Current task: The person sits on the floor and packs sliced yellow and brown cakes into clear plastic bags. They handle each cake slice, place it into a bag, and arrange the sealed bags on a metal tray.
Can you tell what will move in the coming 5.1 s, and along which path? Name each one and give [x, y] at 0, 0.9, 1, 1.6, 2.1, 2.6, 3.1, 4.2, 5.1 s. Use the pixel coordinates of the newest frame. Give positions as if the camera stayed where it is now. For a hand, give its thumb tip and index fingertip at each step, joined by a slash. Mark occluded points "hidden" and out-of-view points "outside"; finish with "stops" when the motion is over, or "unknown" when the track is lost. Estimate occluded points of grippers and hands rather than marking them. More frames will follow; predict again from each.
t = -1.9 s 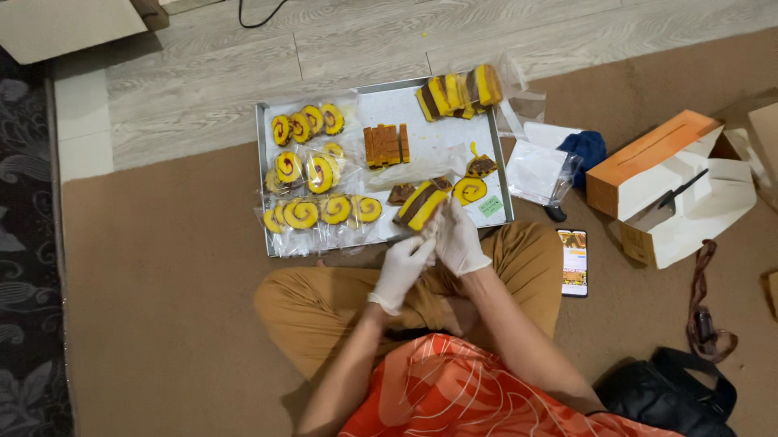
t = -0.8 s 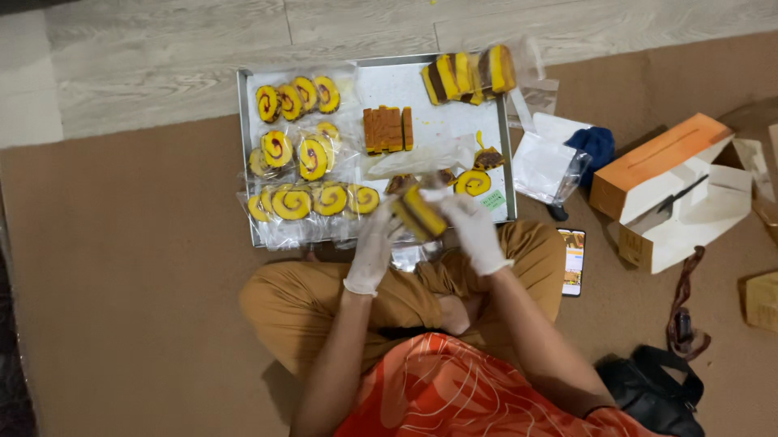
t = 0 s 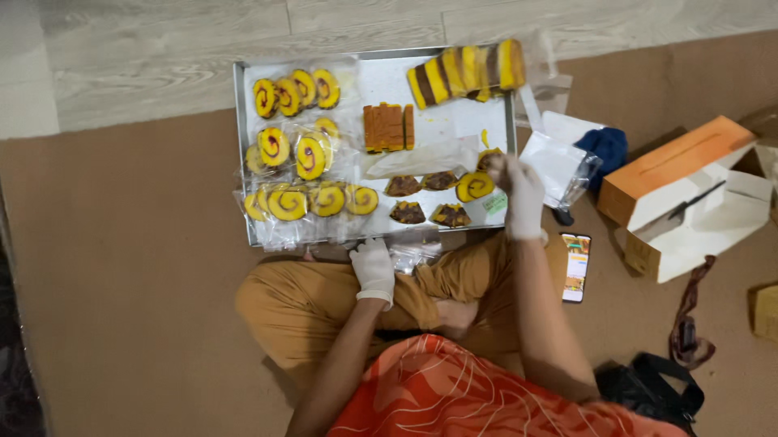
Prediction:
clear plastic bag: [407, 255] [388, 253] [390, 251] [410, 234] [399, 261] [397, 260] [409, 252] [420, 229] [386, 226]
left hand: [400, 258]/[384, 254] [380, 234]/[374, 228] [380, 232]/[369, 225] [400, 247]/[388, 244] [403, 243]/[402, 238] [401, 241]/[407, 244] [418, 237]/[424, 233] [443, 275]/[444, 260] [390, 210]/[411, 205]
right hand: [509, 161]/[506, 162] [454, 280]/[424, 208] [455, 263]/[429, 205] [462, 235]/[470, 211] [408, 265]/[405, 256] [405, 271]/[397, 249] [409, 269]/[413, 258] [411, 255]/[416, 225] [370, 280]/[379, 227]

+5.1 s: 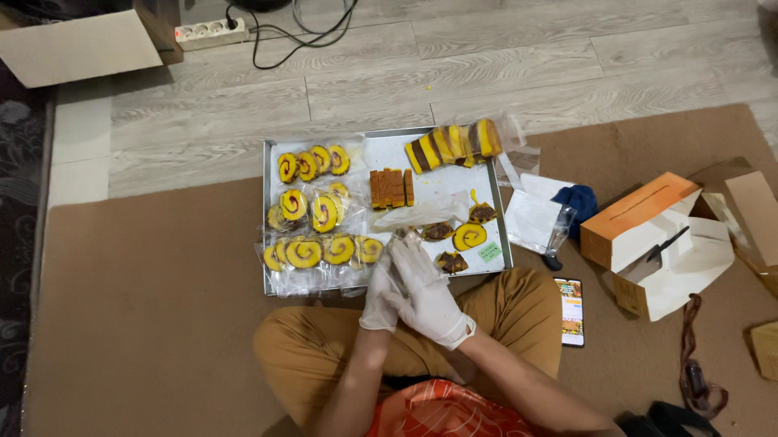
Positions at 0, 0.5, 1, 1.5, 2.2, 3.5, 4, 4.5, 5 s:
yellow and brown cake slice: [408, 187] [408, 187] [410, 185] [422, 187] [437, 270] [438, 259] [441, 252] [455, 239] [466, 216]
clear plastic bag: [395, 255] [309, 248] [342, 268] [342, 255] [397, 197] [405, 220] [412, 213] [430, 207] [444, 196]
left hand: [396, 247]/[414, 243] [297, 237]/[312, 232] [343, 262]/[354, 255] [325, 241]/[346, 234] [386, 168]/[399, 171] [387, 190]/[399, 192] [357, 193]/[428, 178] [413, 210]/[423, 189] [438, 221]/[433, 201]
right hand: [382, 302]/[390, 252] [411, 227]/[407, 221] [400, 185]/[407, 188] [410, 189]/[422, 186] [459, 269]/[438, 260] [463, 270]/[441, 250] [466, 259]/[447, 241] [475, 255]/[465, 233] [480, 236]/[475, 210]

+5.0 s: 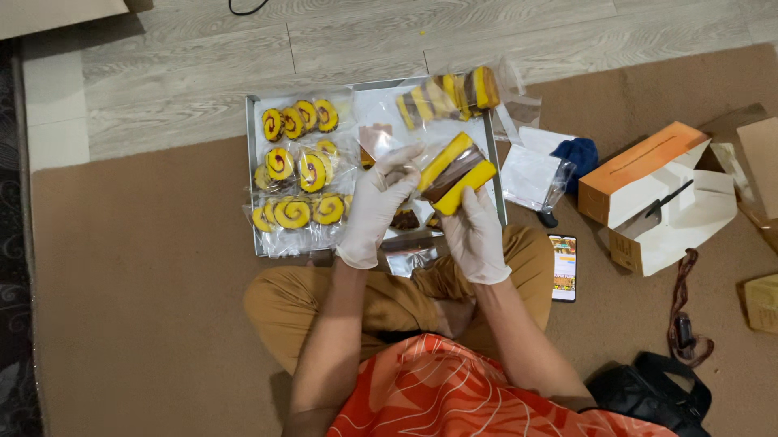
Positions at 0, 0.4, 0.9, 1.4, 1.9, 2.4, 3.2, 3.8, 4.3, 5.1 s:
yellow and brown cake slice: [455, 174] [445, 165] [443, 163] [431, 152] [429, 152] [414, 162] [425, 152] [434, 150] [414, 170] [417, 153]
clear plastic bag: [432, 152] [430, 146] [434, 137] [425, 130] [422, 124] [401, 125] [413, 120] [432, 129] [414, 168] [417, 156]
left hand: [424, 179]/[419, 158] [426, 185]/[407, 144] [422, 184]/[413, 155] [425, 182]/[406, 157] [418, 177]/[400, 148] [411, 168]/[400, 144] [434, 168]/[425, 142] [441, 173]/[433, 151] [396, 152]/[400, 136] [425, 194]/[419, 194]
right hand: [469, 194]/[465, 167] [463, 186]/[456, 167] [448, 182]/[450, 161] [434, 180]/[433, 161] [435, 179]/[437, 157] [443, 195]/[427, 165] [458, 188]/[442, 163] [509, 186]/[470, 178] [421, 203]/[422, 169] [494, 164]/[450, 173]

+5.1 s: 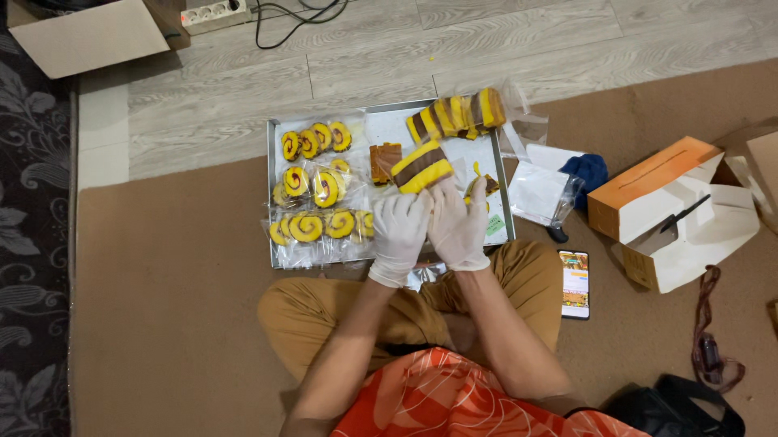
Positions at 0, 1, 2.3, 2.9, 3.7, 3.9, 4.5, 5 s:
yellow and brown cake slice: [421, 168] [443, 162] [414, 233] [406, 227] [406, 121] [406, 121] [412, 116] [414, 119]
clear plastic bag: [421, 170] [444, 165] [414, 230] [406, 225] [408, 120] [408, 120] [414, 115] [416, 118]
left hand: [428, 205]/[422, 206] [439, 211]/[433, 207] [390, 214]/[418, 210] [402, 223]/[402, 211] [420, 194]/[414, 185] [440, 150]/[428, 157] [414, 107]/[413, 128] [440, 214]/[447, 202]
right hand: [490, 175]/[447, 184] [504, 178]/[471, 181] [420, 226]/[424, 220] [423, 222]/[420, 209] [420, 88]/[425, 89] [486, 102]/[482, 100] [566, 217]/[557, 209] [549, 182]/[547, 176]

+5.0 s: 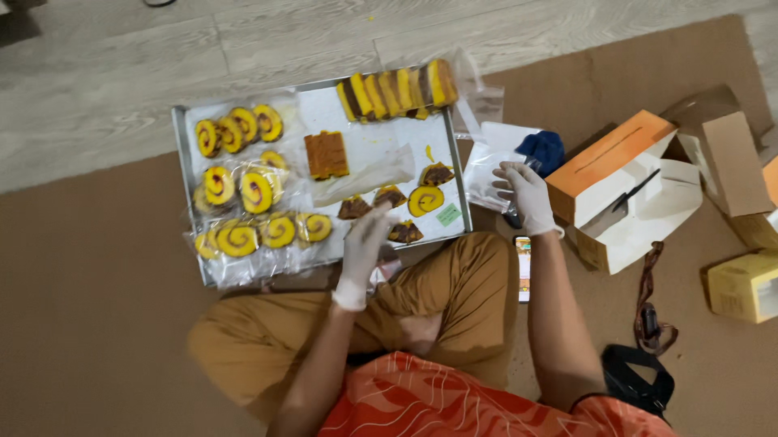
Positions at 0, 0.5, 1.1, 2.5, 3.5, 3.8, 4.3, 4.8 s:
dark blue cloth: [541, 152] [533, 161] [517, 162] [501, 182] [526, 173] stops
clear plastic bag: [483, 109] [483, 109] [483, 109] [483, 109] [483, 109] [483, 109] [481, 91] [407, 217]
left hand: [387, 226]/[395, 210] [360, 270]/[359, 249] [471, 176]/[480, 177] [511, 180]/[507, 185] [413, 138]/[435, 128] [379, 159]/[384, 140] [354, 228]/[362, 207] [426, 246]/[403, 193]
right hand: [506, 172]/[503, 164] [531, 150]/[546, 151] [541, 151]/[554, 163] [501, 174]/[508, 178] [437, 229]/[439, 228] [476, 151]/[478, 137] [475, 103]/[475, 105] [416, 212]/[414, 215]

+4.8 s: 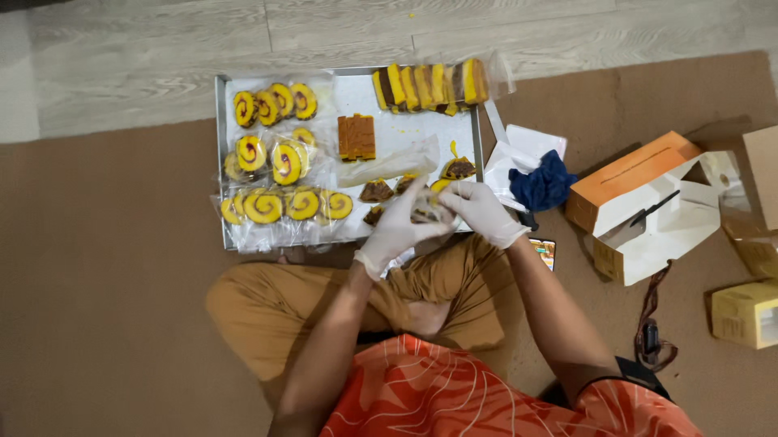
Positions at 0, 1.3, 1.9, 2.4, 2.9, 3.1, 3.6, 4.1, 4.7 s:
clear plastic bag: [430, 209] [375, 238] [384, 233] [378, 230] [350, 210] [334, 212] [299, 187] [295, 186] [292, 180]
yellow and brown cake slice: [370, 137] [370, 137] [370, 137] [370, 137] [370, 137] [370, 137] [370, 137] [372, 140] [389, 138]
left hand: [449, 235]/[431, 184] [377, 215]/[377, 222] [388, 216]/[390, 211] [391, 229]/[392, 216] [354, 228]/[353, 215] [325, 208]/[324, 202] [290, 175]/[297, 170] [285, 193]/[288, 183] [272, 151]/[290, 145]
right hand: [441, 204]/[438, 207] [382, 231]/[383, 228] [378, 251]/[381, 239] [363, 254]/[382, 243] [358, 244]/[354, 197] [353, 248]/[339, 205] [354, 224]/[342, 204] [359, 118]/[376, 122] [381, 131]/[390, 129]

